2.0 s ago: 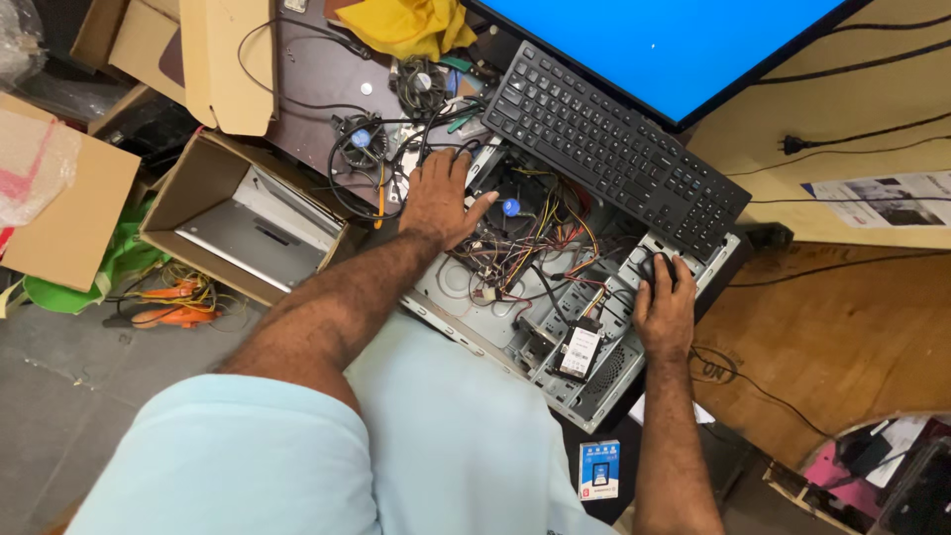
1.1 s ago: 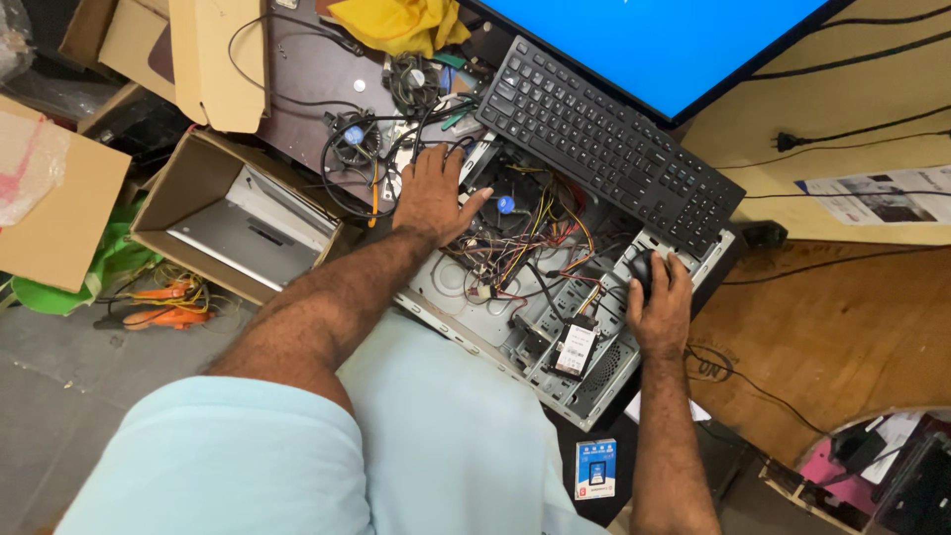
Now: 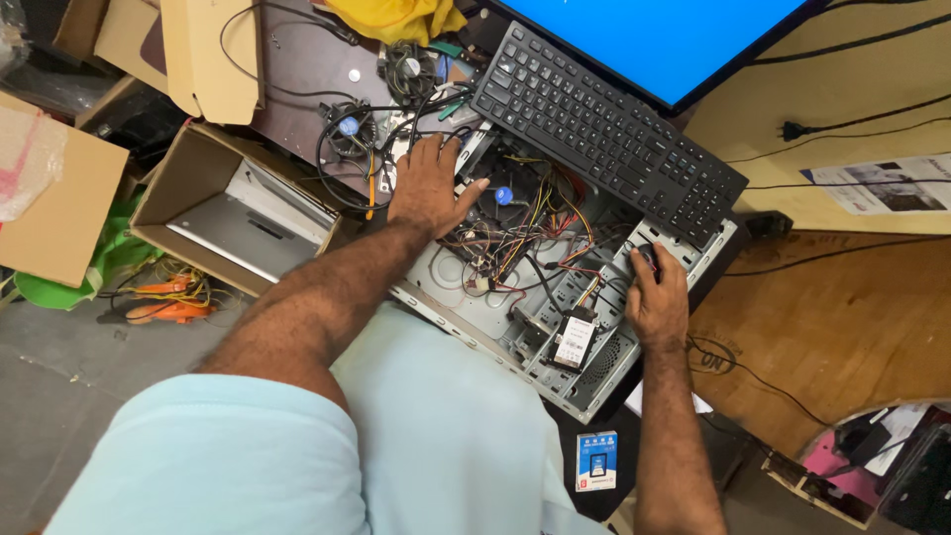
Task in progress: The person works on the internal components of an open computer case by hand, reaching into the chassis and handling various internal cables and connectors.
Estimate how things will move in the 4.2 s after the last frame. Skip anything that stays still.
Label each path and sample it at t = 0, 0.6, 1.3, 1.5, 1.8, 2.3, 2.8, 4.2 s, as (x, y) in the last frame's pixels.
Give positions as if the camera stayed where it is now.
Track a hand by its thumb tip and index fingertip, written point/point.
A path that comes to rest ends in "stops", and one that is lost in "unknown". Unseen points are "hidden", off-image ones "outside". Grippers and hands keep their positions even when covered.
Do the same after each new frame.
left hand: (483, 184)/(451, 139) (485, 184)/(453, 138) (486, 185)/(456, 138) (486, 186)/(456, 139) (487, 186)/(456, 140) (487, 186)/(455, 139) (485, 187)/(455, 140) (485, 187)/(451, 166)
right hand: (640, 283)/(635, 251) (636, 272)/(641, 248) (636, 271)/(644, 246) (635, 272)/(643, 246) (635, 272)/(643, 247) (635, 271)/(643, 247) (637, 273)/(656, 244) (631, 272)/(656, 242)

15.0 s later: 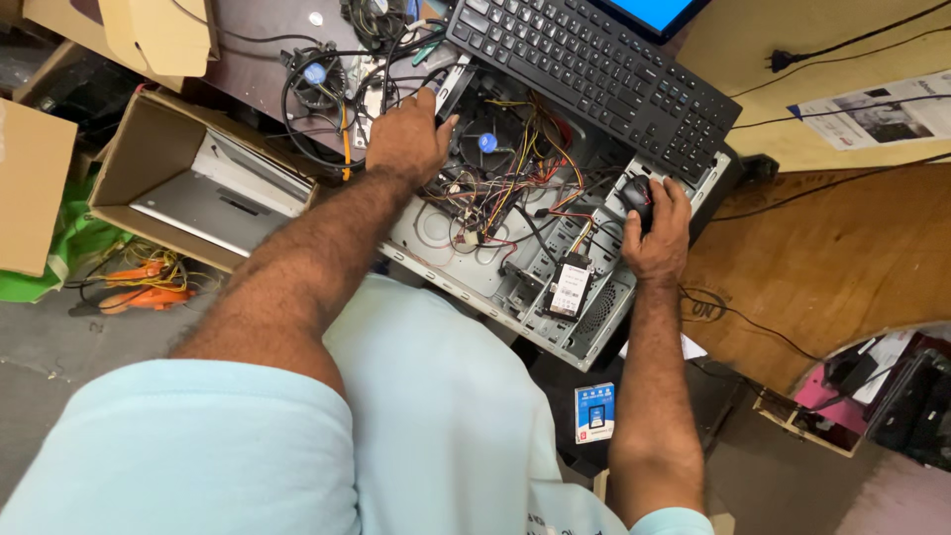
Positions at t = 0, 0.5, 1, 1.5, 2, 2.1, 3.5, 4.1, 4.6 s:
right hand: (634, 215)/(655, 182) (632, 215)/(648, 180) (635, 216)/(659, 178) (636, 213)/(643, 180) (639, 213)/(644, 183) (639, 213)/(644, 182) (637, 213)/(647, 183) (638, 214)/(668, 174) (643, 215)/(677, 177)

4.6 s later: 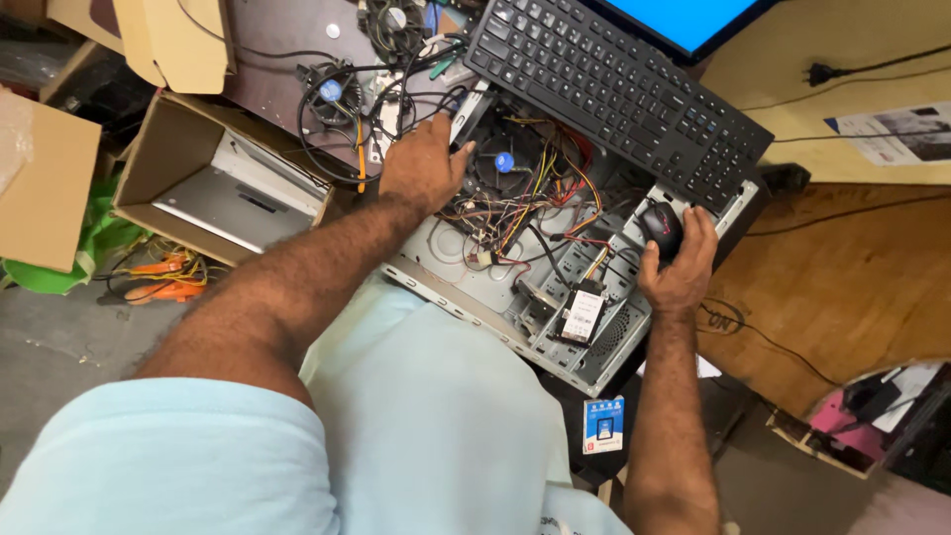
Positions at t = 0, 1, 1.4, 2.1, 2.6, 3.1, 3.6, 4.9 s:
left hand: (470, 146)/(442, 130) (469, 145)/(443, 130) (466, 148)/(439, 132) (461, 140)/(434, 124) stops

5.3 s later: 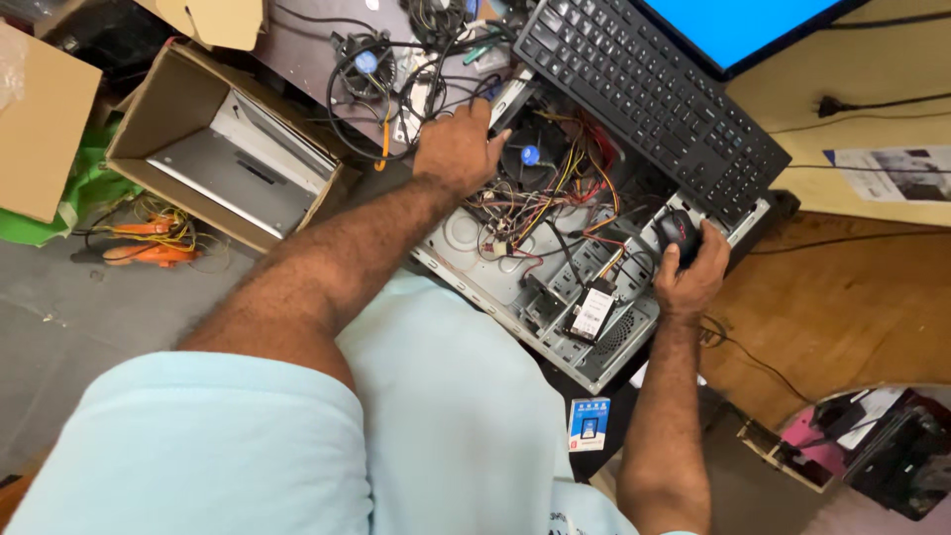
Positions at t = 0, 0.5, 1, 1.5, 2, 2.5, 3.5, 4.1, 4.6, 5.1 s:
left hand: (508, 135)/(478, 117) (503, 141)/(475, 122) (502, 143)/(474, 124) (497, 138)/(470, 119) (488, 139)/(458, 123) (489, 140)/(459, 122) (491, 138)/(462, 120) (490, 139)/(459, 121) stops

